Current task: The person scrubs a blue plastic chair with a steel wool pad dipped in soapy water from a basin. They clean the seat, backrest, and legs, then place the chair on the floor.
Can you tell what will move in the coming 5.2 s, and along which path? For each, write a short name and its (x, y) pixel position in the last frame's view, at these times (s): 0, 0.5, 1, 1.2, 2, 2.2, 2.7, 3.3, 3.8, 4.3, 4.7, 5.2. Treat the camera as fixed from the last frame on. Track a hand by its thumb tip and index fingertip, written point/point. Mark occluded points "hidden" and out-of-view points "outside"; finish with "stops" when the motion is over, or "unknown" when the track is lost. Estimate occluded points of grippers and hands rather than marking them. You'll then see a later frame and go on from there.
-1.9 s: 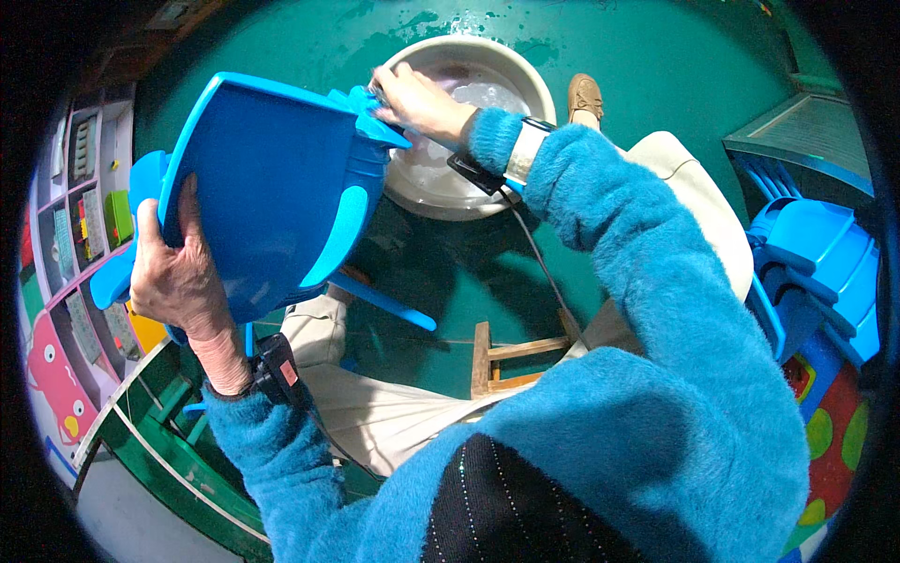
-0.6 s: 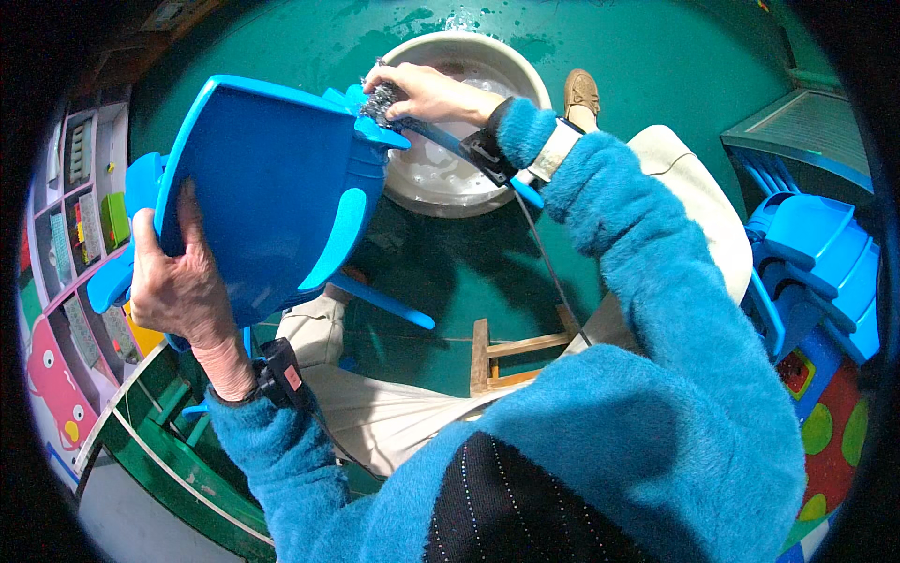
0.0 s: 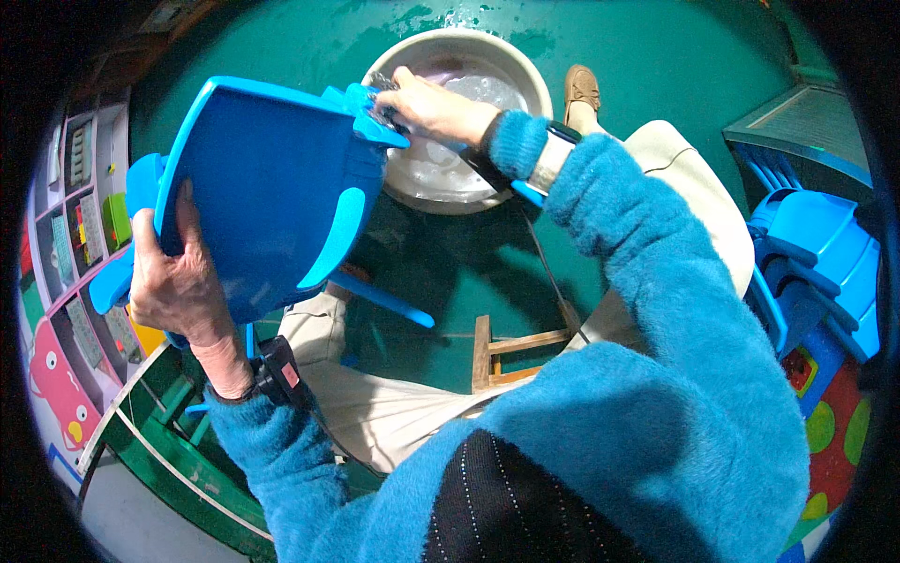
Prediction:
steel wool pad: (381, 96) (387, 104) (370, 97) (390, 100) (388, 101) (368, 93) (360, 91) (407, 112) (374, 95) (385, 101) (391, 109) (385, 92)
right hand: (386, 115)/(371, 105) (382, 117)/(378, 111) (375, 107)/(372, 101) (382, 114)/(377, 108) (388, 118)/(377, 107) (377, 110)/(369, 100) (367, 110)/(365, 104) (412, 125)/(401, 118) (379, 117)/(364, 105) (383, 120)/(380, 110) (385, 117)/(382, 104) (388, 116)/(378, 100)

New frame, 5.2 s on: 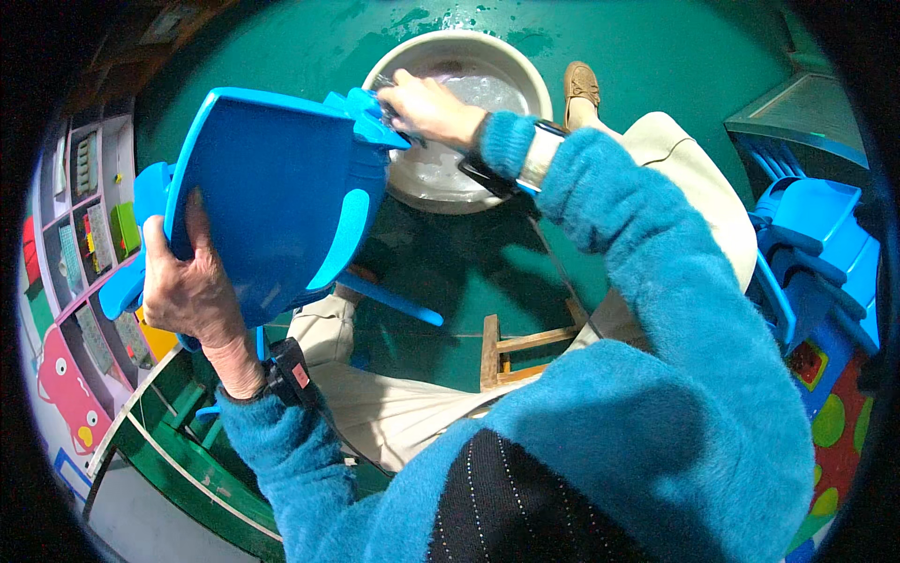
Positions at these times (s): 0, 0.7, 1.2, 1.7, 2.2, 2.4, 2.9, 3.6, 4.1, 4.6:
steel wool pad: (385, 96) (418, 94) (467, 124) (482, 146) (469, 156) (472, 147) (442, 137) (419, 121) (415, 119) (504, 177)
left hand: (193, 198)/(173, 224) (193, 196)/(169, 215) (195, 193)/(169, 213) (203, 190)/(168, 202) (203, 191)/(171, 204) (203, 190)/(172, 208) (210, 198)/(184, 229) (211, 194)/(181, 218) (205, 191)/(175, 212) (190, 194)/(167, 211)
right hand: (389, 118)/(379, 104) (406, 112)/(407, 99) (458, 125)/(458, 119) (482, 140)/(478, 123) (465, 167)/(464, 138) (465, 167)/(478, 120) (439, 153)/(441, 117) (433, 150)/(432, 109) (420, 142)/(423, 109) (489, 193)/(501, 157)

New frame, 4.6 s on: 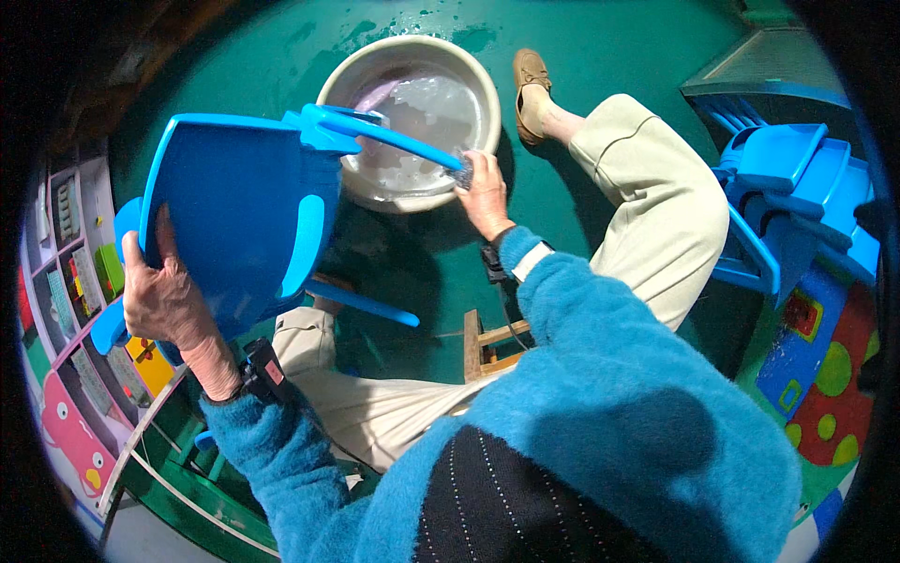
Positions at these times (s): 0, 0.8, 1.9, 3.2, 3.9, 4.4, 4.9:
steel wool pad: (463, 170) (450, 169) (345, 114) (357, 117) (358, 128) (347, 125) (377, 145)
left hand: (164, 216)/(145, 235) (148, 203)/(131, 215) (155, 210)/(136, 230) (159, 220)/(141, 244) (162, 222)/(149, 246) (173, 224)/(158, 250) (172, 217)/(156, 244)
right hand: (451, 188)/(457, 151) (441, 182)/(447, 147) (341, 128)/(347, 109) (350, 134)/(356, 103) (351, 147)/(354, 115) (353, 144)/(347, 121) (373, 152)/(367, 131)

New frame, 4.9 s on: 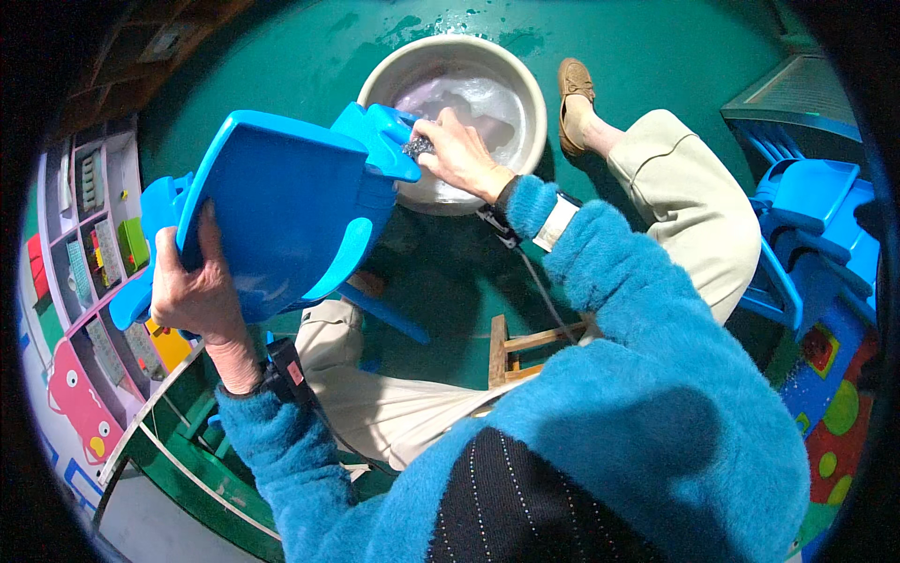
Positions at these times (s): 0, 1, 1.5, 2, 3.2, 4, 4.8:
blue plastic chair: (292, 208) (310, 221) (315, 229) (322, 229) (344, 226) (336, 229) (336, 226)
steel wool pad: (418, 145) (416, 132) (406, 133) (472, 168) (411, 137) (390, 112) (420, 140)
left hand: (205, 207)/(186, 232) (217, 243)/(203, 267) (224, 264)/(211, 275) (232, 260)/(219, 280) (252, 269)/(240, 297) (242, 267)/(227, 278) (251, 262)/(233, 280)
right hand: (414, 151)/(408, 130) (419, 139)/(418, 122) (424, 143)/(430, 139) (445, 163)/(453, 157) (404, 138)/(412, 126) (383, 108)/(386, 98) (404, 152)/(412, 133)

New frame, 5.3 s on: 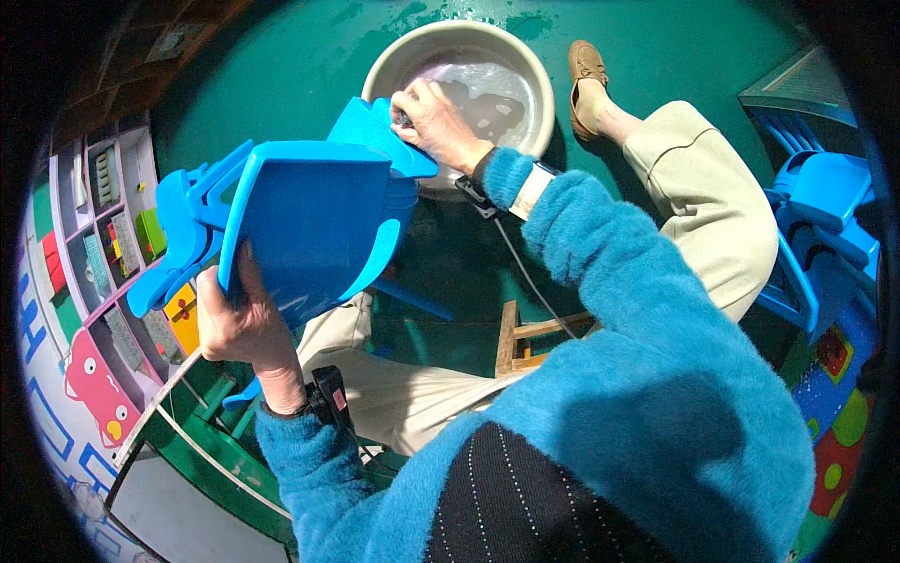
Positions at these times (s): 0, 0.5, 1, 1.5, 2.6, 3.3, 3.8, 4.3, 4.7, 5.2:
blue plastic chair: (323, 214) (338, 221) (345, 221) (357, 222) (327, 209) (309, 201) (313, 208) (312, 208) (306, 209) (298, 203)
steel wool pad: (402, 118) (421, 128) (379, 114) (400, 138) (493, 114) (459, 119) (428, 136) (420, 123) (437, 130) (428, 124)
left hand: (247, 240)/(231, 263) (261, 251)/(241, 270) (273, 257)/(256, 285) (285, 265)/(270, 293) (236, 255)/(226, 267) (217, 238)/(207, 251) (233, 231)/(218, 258) (233, 225)/(216, 256) (229, 217)/(212, 248) (212, 211)/(196, 238)
right hand: (402, 136)/(403, 122) (412, 137)/(413, 124) (385, 120)/(372, 105) (385, 126)/(375, 118) (487, 144)/(488, 120) (465, 137)/(461, 112) (420, 148)/(415, 128) (415, 137)/(413, 114) (440, 143)/(436, 130) (427, 138)/(419, 115)

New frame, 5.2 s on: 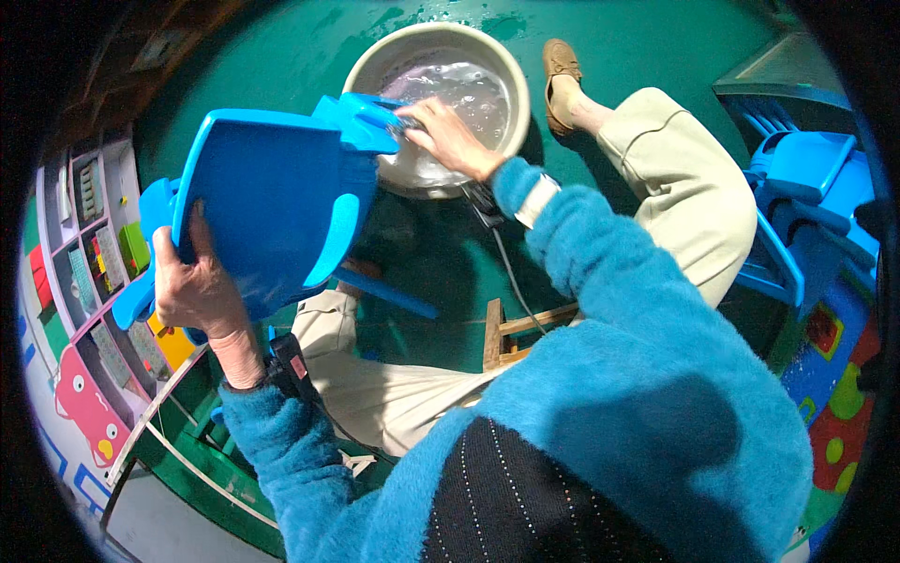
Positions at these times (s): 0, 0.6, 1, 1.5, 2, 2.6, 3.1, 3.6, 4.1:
blue plastic chair: (281, 200) (254, 186) (256, 178) (272, 196) (267, 194) (235, 229) (241, 237) (254, 237) (287, 252)
steel wool pad: (406, 124) (419, 120) (427, 120) (404, 106) (470, 145) (423, 152) (401, 153) (415, 170) (392, 119)
left hand: (197, 208)/(180, 236) (167, 171)/(147, 181) (173, 155)/(149, 151) (173, 152)/(161, 161) (171, 156)/(149, 158) (145, 260)/(142, 263) (160, 330)/(164, 326) (191, 325)/(170, 318) (256, 344)/(231, 338)
right hand: (405, 137)/(397, 116) (421, 134)/(419, 103) (430, 141)/(430, 95) (411, 122)/(404, 87) (487, 157)/(463, 115) (439, 168)/(415, 127) (414, 173)/(391, 128) (430, 188)/(408, 135) (388, 145)/(387, 94)

